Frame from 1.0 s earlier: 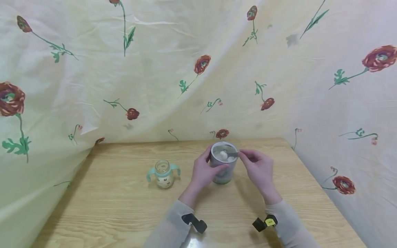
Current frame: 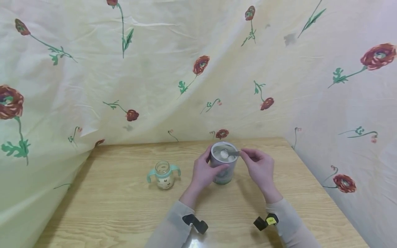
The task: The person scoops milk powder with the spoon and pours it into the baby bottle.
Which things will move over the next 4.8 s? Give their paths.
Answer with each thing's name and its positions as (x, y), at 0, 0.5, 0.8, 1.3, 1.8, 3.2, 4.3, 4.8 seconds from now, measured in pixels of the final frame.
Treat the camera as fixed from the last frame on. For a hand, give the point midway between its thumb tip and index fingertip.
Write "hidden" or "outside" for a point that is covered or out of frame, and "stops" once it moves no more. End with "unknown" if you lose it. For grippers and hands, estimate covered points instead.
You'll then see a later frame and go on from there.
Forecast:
metal measuring spoon: (233, 154) (233, 154) (234, 153) (234, 152) (234, 150) (206, 142) (175, 160) (170, 165)
left hand: (228, 154) (229, 154) (229, 154) (226, 154) (221, 154) (174, 156) (167, 166) (170, 170)
right hand: (247, 151) (248, 150) (249, 150) (251, 148) (252, 147) (224, 140) (191, 156) (184, 162)

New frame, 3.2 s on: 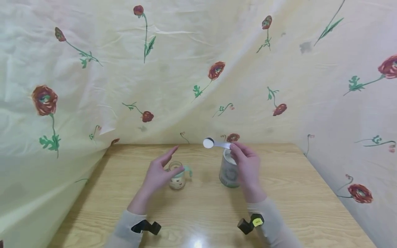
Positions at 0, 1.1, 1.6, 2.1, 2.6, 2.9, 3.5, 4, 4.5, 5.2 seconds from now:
metal measuring spoon: (219, 145) (188, 161) (184, 166) (183, 168) stops
left hand: (187, 157) (179, 167) (182, 171) stops
right hand: (237, 144) (204, 158) (197, 163) (193, 168) (192, 169) stops

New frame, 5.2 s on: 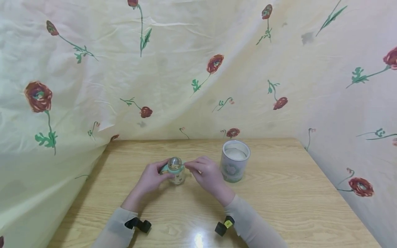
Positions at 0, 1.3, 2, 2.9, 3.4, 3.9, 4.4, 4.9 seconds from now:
metal measuring spoon: (181, 164) (188, 155) (212, 145) (240, 147) (242, 151) (242, 149) (241, 151) (239, 153)
left hand: (180, 167) (181, 164) (189, 149) (224, 153) (230, 154) (233, 153) (236, 153) (237, 152)
right hand: (192, 167) (204, 152) (229, 144) (257, 146) (256, 150) (254, 153) stops

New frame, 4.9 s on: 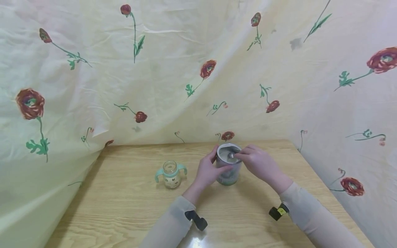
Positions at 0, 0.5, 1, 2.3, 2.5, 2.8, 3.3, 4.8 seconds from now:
right hand: (246, 157) (245, 158) (241, 160) (254, 153) (256, 154) stops

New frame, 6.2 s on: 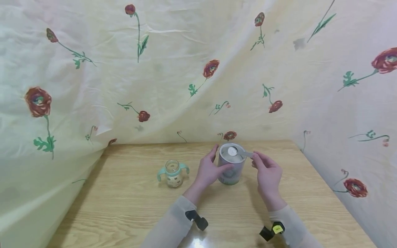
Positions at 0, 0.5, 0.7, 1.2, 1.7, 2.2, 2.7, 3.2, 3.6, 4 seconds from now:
metal measuring spoon: (243, 153) (240, 151) (238, 151) (229, 153) (223, 153) (204, 158) (189, 160) (184, 162) (181, 163) (181, 165)
left hand: (231, 154) (222, 154) (218, 153) (207, 154) (196, 155) (181, 159) (176, 165) (179, 168) stops
right hand: (261, 153) (258, 152) (257, 151) (248, 152) (241, 153) (222, 157) (206, 159) (201, 159) (196, 161) (194, 165)

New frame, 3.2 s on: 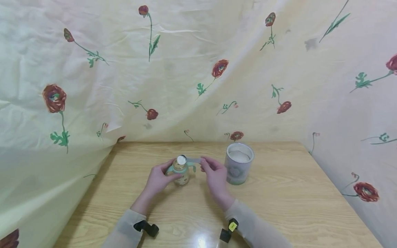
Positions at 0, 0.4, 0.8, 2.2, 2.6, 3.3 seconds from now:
metal measuring spoon: (191, 161) (188, 162) (188, 163) (187, 164) (193, 160) (234, 148)
right hand: (208, 158) (204, 160) (201, 163) (200, 167) (208, 157) (252, 144)

